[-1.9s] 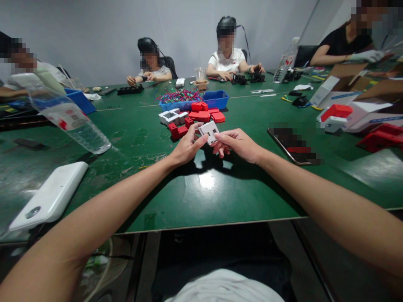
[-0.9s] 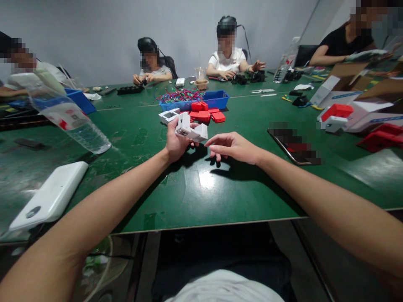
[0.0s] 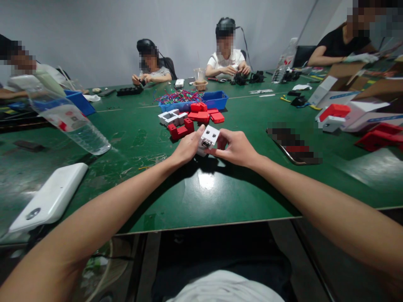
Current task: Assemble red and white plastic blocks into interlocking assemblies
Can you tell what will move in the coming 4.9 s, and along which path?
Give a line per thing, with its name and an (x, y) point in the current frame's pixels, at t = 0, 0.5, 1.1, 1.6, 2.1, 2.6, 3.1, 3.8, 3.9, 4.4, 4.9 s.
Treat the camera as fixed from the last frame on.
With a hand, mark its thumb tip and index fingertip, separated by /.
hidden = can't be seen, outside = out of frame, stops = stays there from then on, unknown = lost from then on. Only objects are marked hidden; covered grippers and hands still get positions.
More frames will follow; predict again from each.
left hand: (204, 125)/(206, 143) (212, 140)/(208, 144) (219, 153)/(207, 145) (218, 154)/(206, 146) (217, 150)/(205, 143) (209, 145)/(201, 131) (212, 146)/(204, 136) (216, 158)/(209, 138) (216, 160)/(210, 139) (215, 157)/(214, 148) (215, 157)/(214, 148)
right hand: (206, 151)/(215, 147) (211, 138)/(213, 124) (215, 134)/(215, 127) (217, 133)/(216, 129) (217, 130)/(216, 125) (215, 135)/(218, 119) (216, 144)/(221, 128) (220, 144)/(216, 132) (223, 144)/(214, 133) (222, 131)/(219, 122) (221, 129)/(216, 116)

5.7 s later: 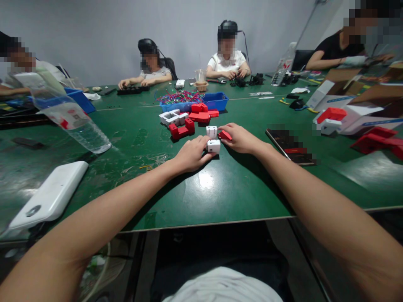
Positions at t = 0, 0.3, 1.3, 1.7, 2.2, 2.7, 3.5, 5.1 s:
red plastic block: (225, 134) (225, 125) (227, 129) (227, 131) (226, 129) (228, 126) (226, 127) hidden
right hand: (221, 141)/(216, 131) (222, 125)/(221, 124) (229, 118)/(225, 123) (229, 121)/(227, 124) (226, 122)/(226, 122) (236, 112)/(227, 122) (231, 118)/(224, 122) unknown

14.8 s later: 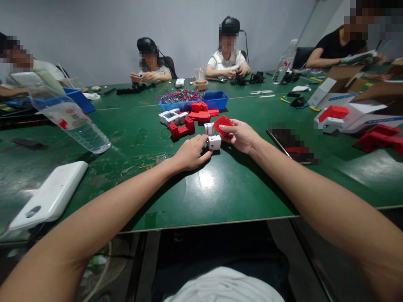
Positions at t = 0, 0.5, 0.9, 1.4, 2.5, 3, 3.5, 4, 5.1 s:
right hand: (218, 127)/(224, 123) (220, 133)/(219, 121) (221, 135)/(218, 123) (219, 134)/(216, 123) (222, 125)/(222, 115) (219, 125)/(220, 118) (217, 121)/(223, 120) (215, 121)/(223, 122) (218, 118)/(218, 117)

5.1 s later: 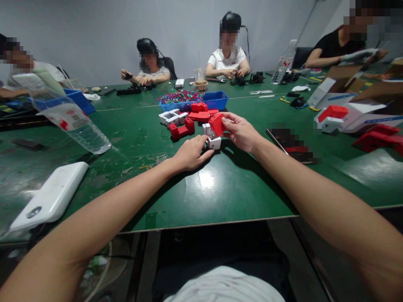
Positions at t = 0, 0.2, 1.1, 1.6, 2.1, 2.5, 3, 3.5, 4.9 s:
red plastic block: (217, 124) (218, 124) (218, 133) (222, 133) (224, 130) (216, 126) (218, 126) (217, 126) (214, 126)
right hand: (218, 119)/(218, 117) (218, 119)/(219, 117) (215, 137)/(221, 129) (220, 137)/(228, 131) (226, 126)/(225, 123) (217, 127)/(217, 117) (220, 122)/(218, 116) (216, 126)/(214, 117) (214, 135)/(209, 118)

